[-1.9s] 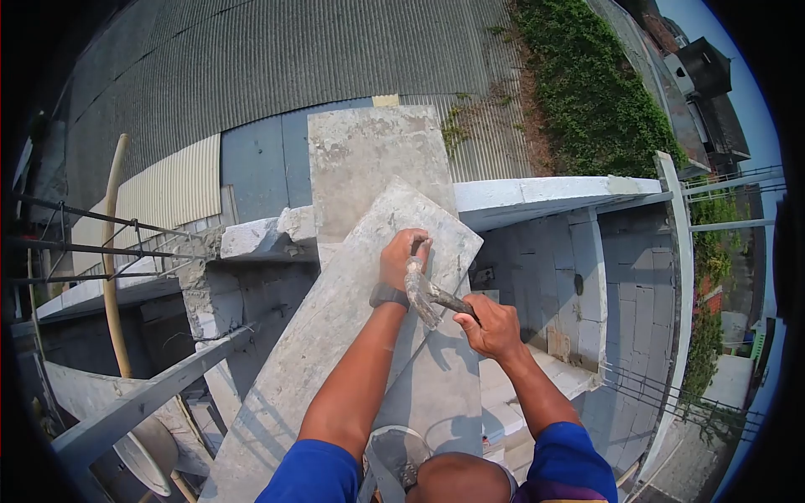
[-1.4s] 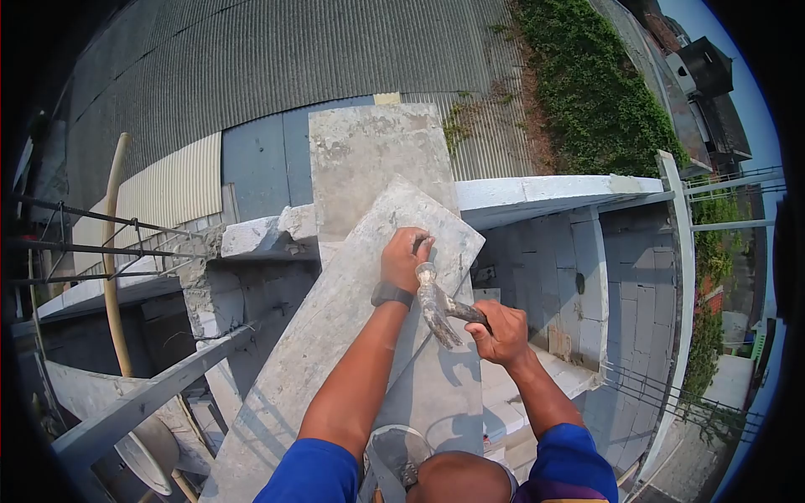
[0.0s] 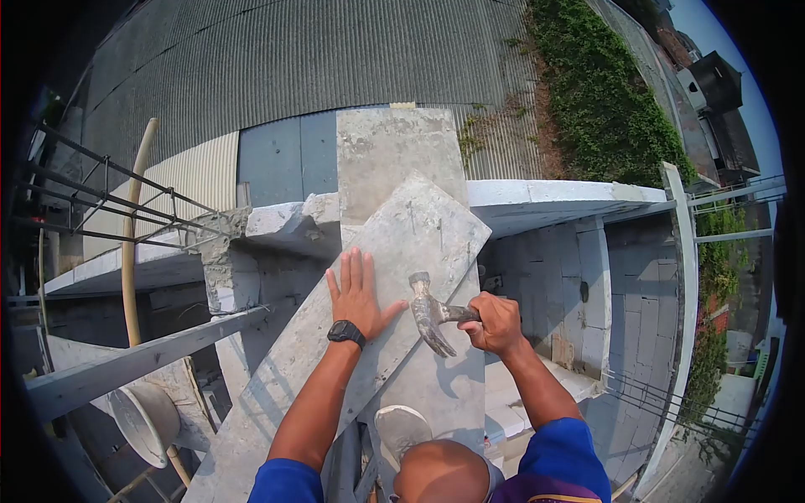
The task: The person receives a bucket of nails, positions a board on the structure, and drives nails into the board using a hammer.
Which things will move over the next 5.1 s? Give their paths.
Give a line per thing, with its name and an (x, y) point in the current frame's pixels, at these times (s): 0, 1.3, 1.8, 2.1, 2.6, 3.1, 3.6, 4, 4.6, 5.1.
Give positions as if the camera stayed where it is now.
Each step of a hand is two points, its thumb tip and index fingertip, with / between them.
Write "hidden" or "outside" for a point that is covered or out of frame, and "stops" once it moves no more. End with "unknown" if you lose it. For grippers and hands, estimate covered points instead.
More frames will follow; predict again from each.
claw hammer: (445, 313) (434, 238) (469, 283) (466, 273) (488, 278) (479, 282) (487, 277) (482, 295) (439, 234) (476, 293)
right hand: (456, 326)/(474, 310) (444, 252)/(467, 244) (479, 297)/(493, 288) (475, 287)/(493, 289) (498, 295)/(517, 297) (487, 299)/(508, 301) (494, 299)/(510, 301) (490, 307)/(503, 298) (446, 244)/(471, 242) (484, 312)/(501, 314)

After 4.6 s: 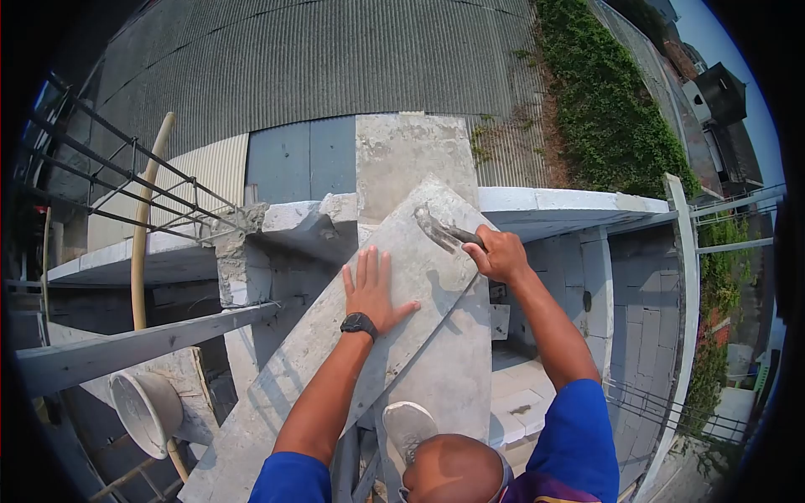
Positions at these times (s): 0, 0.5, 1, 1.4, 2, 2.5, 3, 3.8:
claw hammer: (454, 234) (486, 291) (490, 285) (448, 316) (354, 309) (319, 339) (292, 347) (278, 349)
long cement-stained wooden board: (330, 338) (330, 338) (330, 338) (330, 338) (255, 458) (258, 450) (253, 457) (227, 479)
right hand: (461, 242)/(483, 242) (494, 308)/(510, 312) (496, 304)/(508, 310) (452, 337)/(463, 345) (357, 345)/(379, 334) (331, 365)/(349, 352) (310, 356)/(325, 345) (307, 360)/(302, 338)

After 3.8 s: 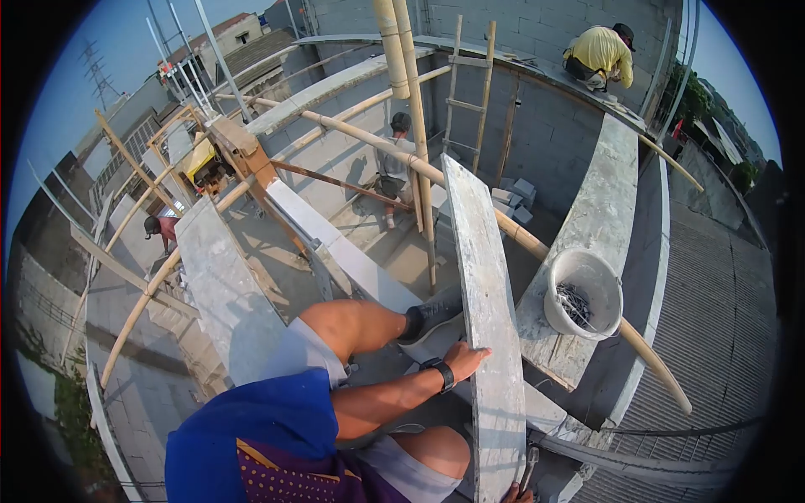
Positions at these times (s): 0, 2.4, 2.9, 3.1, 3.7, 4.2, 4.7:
claw hammer: (528, 472) hidden hidden hidden (550, 427) (534, 420) (537, 423)
long cement-stained wooden board: (492, 327) hidden hidden hidden (526, 314) (520, 338) (529, 387)

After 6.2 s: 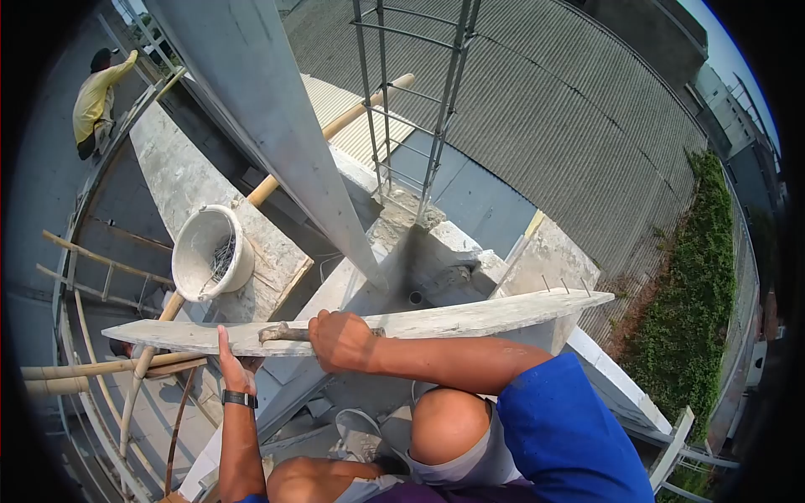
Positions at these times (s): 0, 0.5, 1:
claw hammer: (296, 333) (295, 340) (409, 361)
long cement-stained wooden board: (365, 327) (290, 339) (225, 316)
left hand: (219, 330)/(240, 326) (260, 338)/(288, 327) (279, 331)/(294, 307)
right hand: (322, 349)/(326, 330) (322, 361)/(332, 337) (431, 408)/(446, 383)

